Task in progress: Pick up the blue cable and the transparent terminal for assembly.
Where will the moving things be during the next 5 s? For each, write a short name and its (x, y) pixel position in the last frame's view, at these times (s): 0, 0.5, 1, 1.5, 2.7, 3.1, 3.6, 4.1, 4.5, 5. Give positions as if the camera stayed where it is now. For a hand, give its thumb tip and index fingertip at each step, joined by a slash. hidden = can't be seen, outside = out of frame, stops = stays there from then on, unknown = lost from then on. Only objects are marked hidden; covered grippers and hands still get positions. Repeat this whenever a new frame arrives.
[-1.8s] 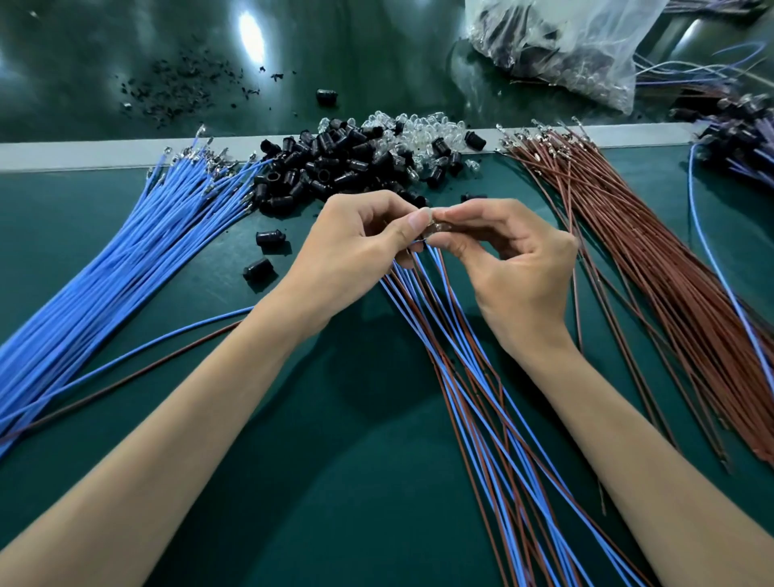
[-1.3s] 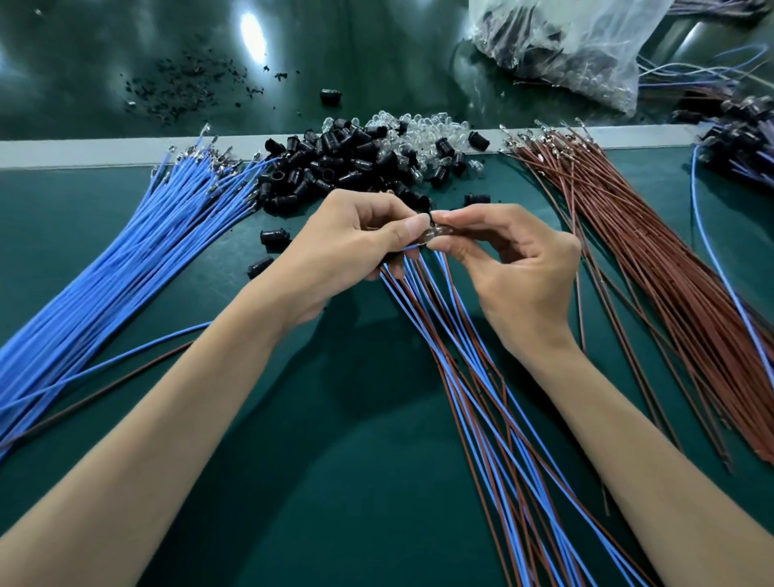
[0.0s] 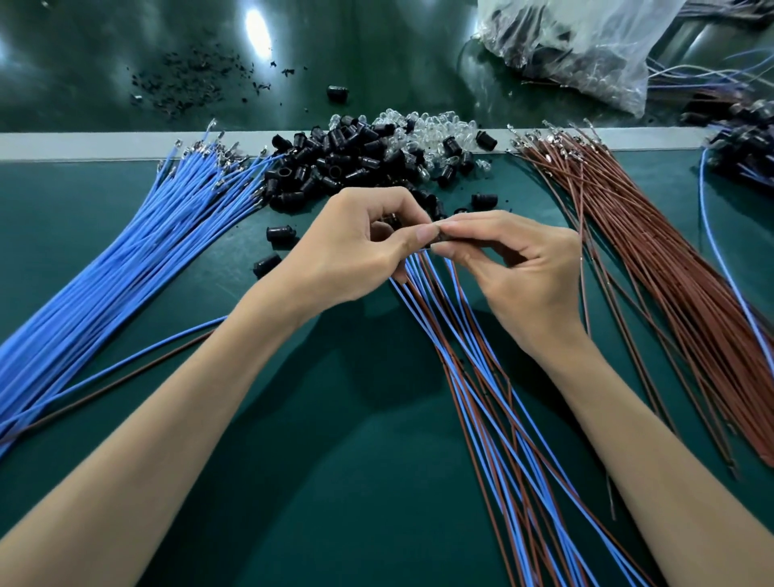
blue and brown wire pair with black socket: (212, 329) (199, 328) (279, 291) (253, 295) (286, 308) (288, 314) (501, 335) hidden hidden hidden
black socket terminal: (484, 202) (484, 202) (484, 202) (484, 202) (484, 202) (485, 203) (487, 203) (489, 204) (476, 174) (476, 174)
left hand: (434, 231)/(429, 244) (430, 243)/(422, 264) (397, 256)/(387, 278) (408, 244)/(395, 260) (419, 263)/(405, 285) (419, 238)/(409, 274) (482, 319)/(462, 344) (445, 248)/(444, 243) (333, 196)/(331, 186) (295, 250)/(310, 225)
right hand: (436, 242)/(444, 212) (430, 250)/(435, 222) (445, 235)/(453, 216) (451, 231)/(459, 212) (417, 264)/(423, 256) (452, 220)/(456, 211) (401, 186)/(424, 181) (489, 215)/(480, 199) (512, 207)/(511, 190) (576, 256)/(587, 254)

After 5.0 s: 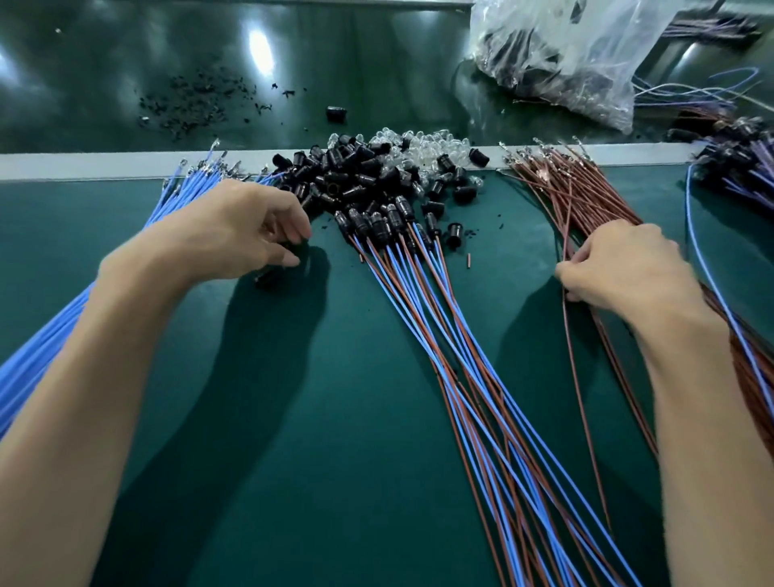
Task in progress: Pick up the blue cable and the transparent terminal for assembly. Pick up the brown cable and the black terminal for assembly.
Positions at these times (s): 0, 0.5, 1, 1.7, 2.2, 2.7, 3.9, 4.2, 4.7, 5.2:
brown cable: (568, 333) (518, 319) (494, 298) (503, 216) (515, 209) (525, 214) (526, 246) (517, 220) (504, 219) (511, 220)
black socket terminal: hidden hidden (478, 356) hidden hidden hidden (450, 293) (399, 275) (381, 256) (384, 256)
left hand: (292, 264)/(307, 240) (320, 243)/(321, 236) (495, 353)/(492, 353) (392, 258)/(389, 258) (405, 243)/(406, 241) (412, 239)/(413, 230) (453, 296)/(461, 292) (403, 282)/(410, 276) (393, 262)/(395, 259) (384, 254)/(387, 254)
right hand: (566, 268)/(577, 267) (517, 208)/(518, 213) (511, 189)/(518, 170) (446, 233)/(454, 218) (450, 226)/(450, 209) (461, 226)/(475, 212) (450, 291)/(420, 264) (448, 230)/(430, 244) (442, 232)/(451, 229) (449, 231)/(459, 228)

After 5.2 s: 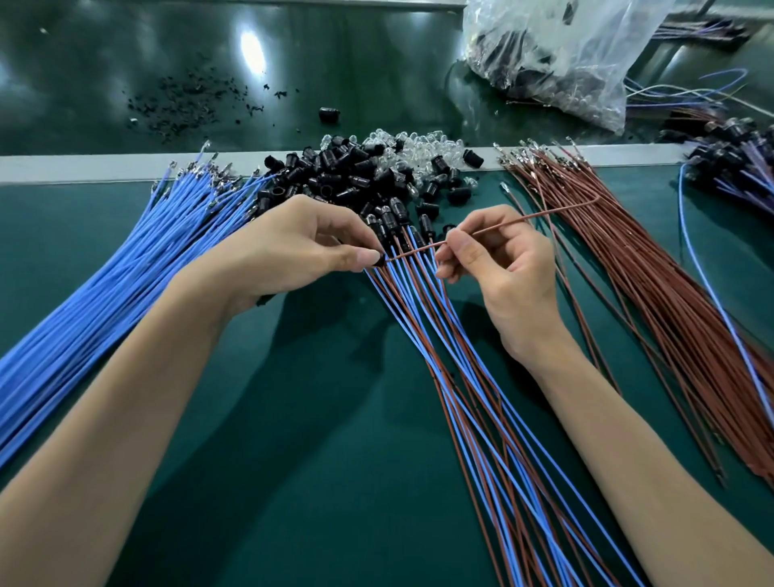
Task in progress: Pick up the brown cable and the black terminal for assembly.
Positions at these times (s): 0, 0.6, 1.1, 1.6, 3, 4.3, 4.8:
brown cable: (508, 223) (509, 222) (509, 223) (508, 224) (469, 239) (389, 321) (228, 249)
black socket terminal: (379, 259) (390, 265) (393, 267) (398, 266) (408, 280) (424, 276) (257, 214)
left hand: (379, 257)/(382, 257) (392, 259)/(392, 266) (400, 266)/(396, 264) (402, 262)/(406, 269) (417, 279)/(413, 275) (436, 271)/(427, 279) (276, 201)/(272, 206)
right hand: (445, 233)/(454, 231) (444, 232)/(453, 230) (439, 241)/(444, 242) (431, 246)/(439, 247) (428, 243)/(430, 253) (442, 241)/(436, 243) (276, 242)/(269, 224)

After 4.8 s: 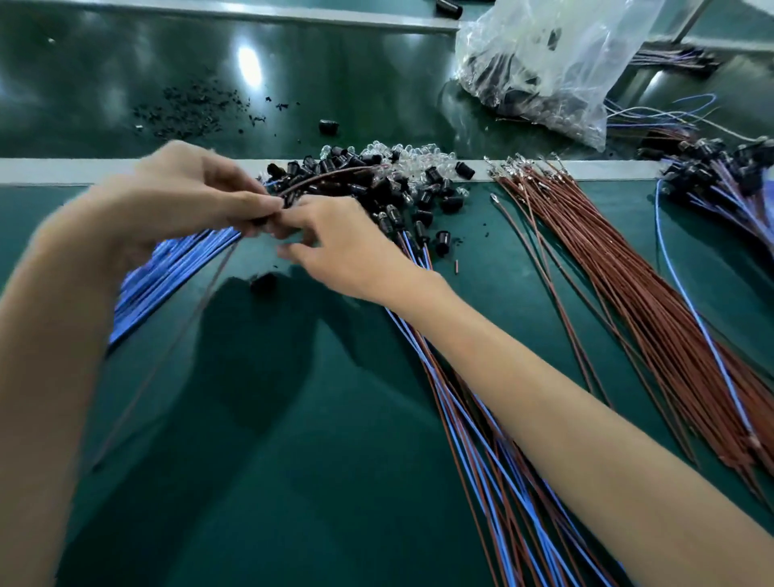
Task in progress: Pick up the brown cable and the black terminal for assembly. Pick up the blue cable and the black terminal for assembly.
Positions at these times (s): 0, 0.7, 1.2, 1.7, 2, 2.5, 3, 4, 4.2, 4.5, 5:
brown cable: (233, 248) (190, 252) (342, 259) (366, 252) (377, 259) (352, 308) (362, 286) (335, 294) (350, 299) stops
black socket terminal: (262, 215) (226, 206) (366, 192) (370, 189) (386, 200) (376, 288) (383, 245) (379, 263) (386, 277) (388, 278) (392, 284)
blue cable: hidden (234, 228) (280, 296) (340, 282) (351, 294) (496, 190) (531, 190) stops
left hand: (281, 203)/(277, 209) (245, 183)/(245, 196) (366, 185)/(378, 192) (372, 174)/(400, 193) (384, 188)/(411, 201) (389, 283)/(398, 293) (392, 233)/(397, 246) (390, 255)/(395, 264) (402, 267)/(405, 273) (402, 269)/(405, 276) (405, 275)/(408, 279)
right hand: (279, 244)/(272, 227) (270, 210)/(255, 203) (394, 203)/(419, 177) (357, 275)/(351, 266) (351, 287)/(353, 288) (476, 199)/(489, 190) (497, 183)/(489, 195) (442, 212)/(441, 208) (434, 217)/(430, 215) (432, 220)/(427, 218) (429, 222)/(421, 221)

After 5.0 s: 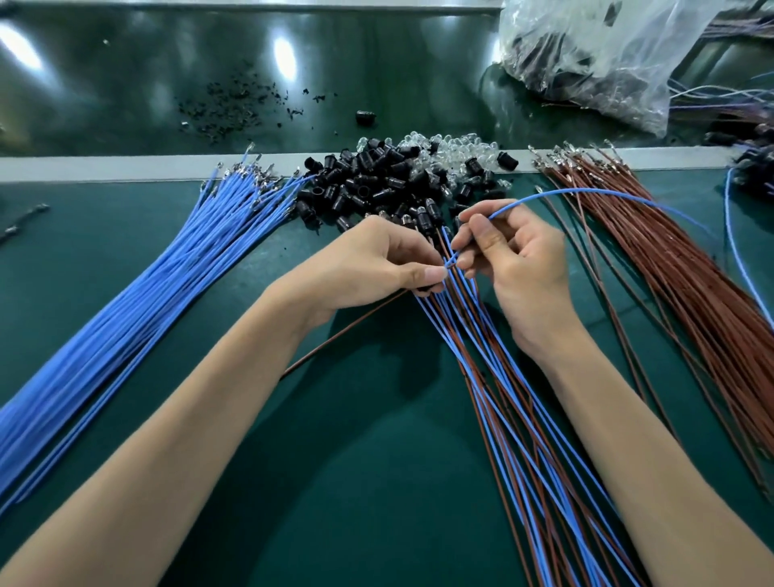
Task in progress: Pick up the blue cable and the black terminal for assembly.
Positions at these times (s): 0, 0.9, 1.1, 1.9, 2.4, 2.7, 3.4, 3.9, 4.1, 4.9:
brown cable: (389, 300) (364, 315) (377, 304) (431, 257) (466, 227) (465, 223) (463, 215) (462, 209) (454, 218) (206, 311)
blue cable: (580, 190) (589, 214) (590, 212) (569, 228) (537, 204) (528, 221) (444, 246) (449, 220) (448, 225) (219, 299)
left hand: (441, 273)/(445, 278) (448, 265)/(458, 259) (447, 266)/(457, 260) (446, 269)/(455, 263) (422, 247)/(425, 240) (428, 257)/(431, 251) (430, 256)/(436, 248) (416, 240)/(414, 225) (411, 243)/(409, 228) (421, 260)/(421, 250)
right hand: (469, 218)/(461, 218) (470, 225)/(473, 225) (464, 230)/(465, 227) (442, 250)/(457, 246) (516, 192)/(501, 207) (465, 214)/(465, 220) (467, 213)/(455, 230) (529, 195)/(531, 184) (503, 205)/(503, 193) (454, 230)/(457, 230)

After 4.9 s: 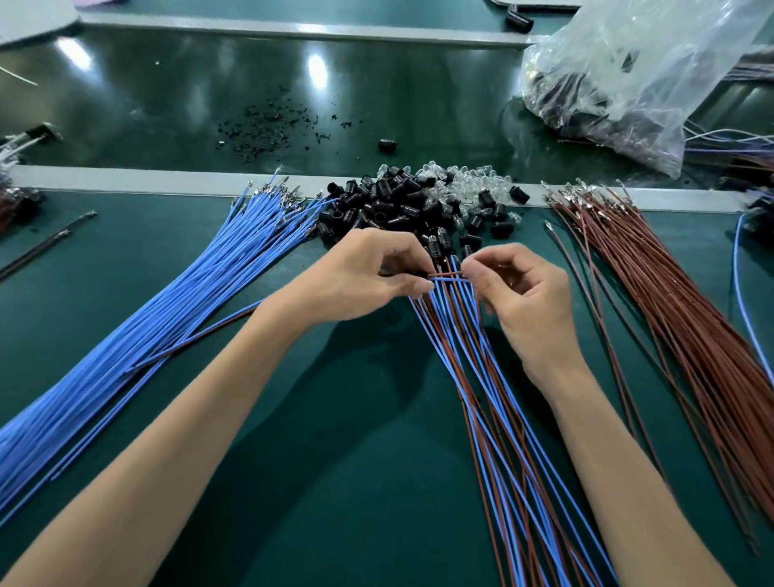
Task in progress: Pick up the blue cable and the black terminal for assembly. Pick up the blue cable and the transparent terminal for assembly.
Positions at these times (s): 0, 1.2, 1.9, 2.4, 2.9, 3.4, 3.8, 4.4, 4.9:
brown cable: (230, 321) (253, 345) (264, 336) (269, 333) (266, 336) stops
blue cable: (242, 311) (250, 328) stops
small transparent terminal: hidden hidden (452, 261) (455, 268) (461, 270) (460, 269) (456, 273) (456, 281) (455, 281)
left hand: (429, 286)/(430, 277) (433, 266)/(434, 272) (441, 270)/(447, 271) (441, 276)/(446, 280) (445, 280)/(446, 277) (446, 277)/(446, 276) (447, 277)/(442, 275) (445, 282)/(445, 278) (445, 284)/(445, 280)
right hand: (462, 262)/(464, 262) (467, 214)/(454, 195) (457, 266)/(458, 257) (455, 276)/(458, 269) (463, 269)/(465, 253) (467, 269)/(458, 261) (453, 280)/(451, 274) (458, 283)/(455, 268) (456, 285)/(451, 265)

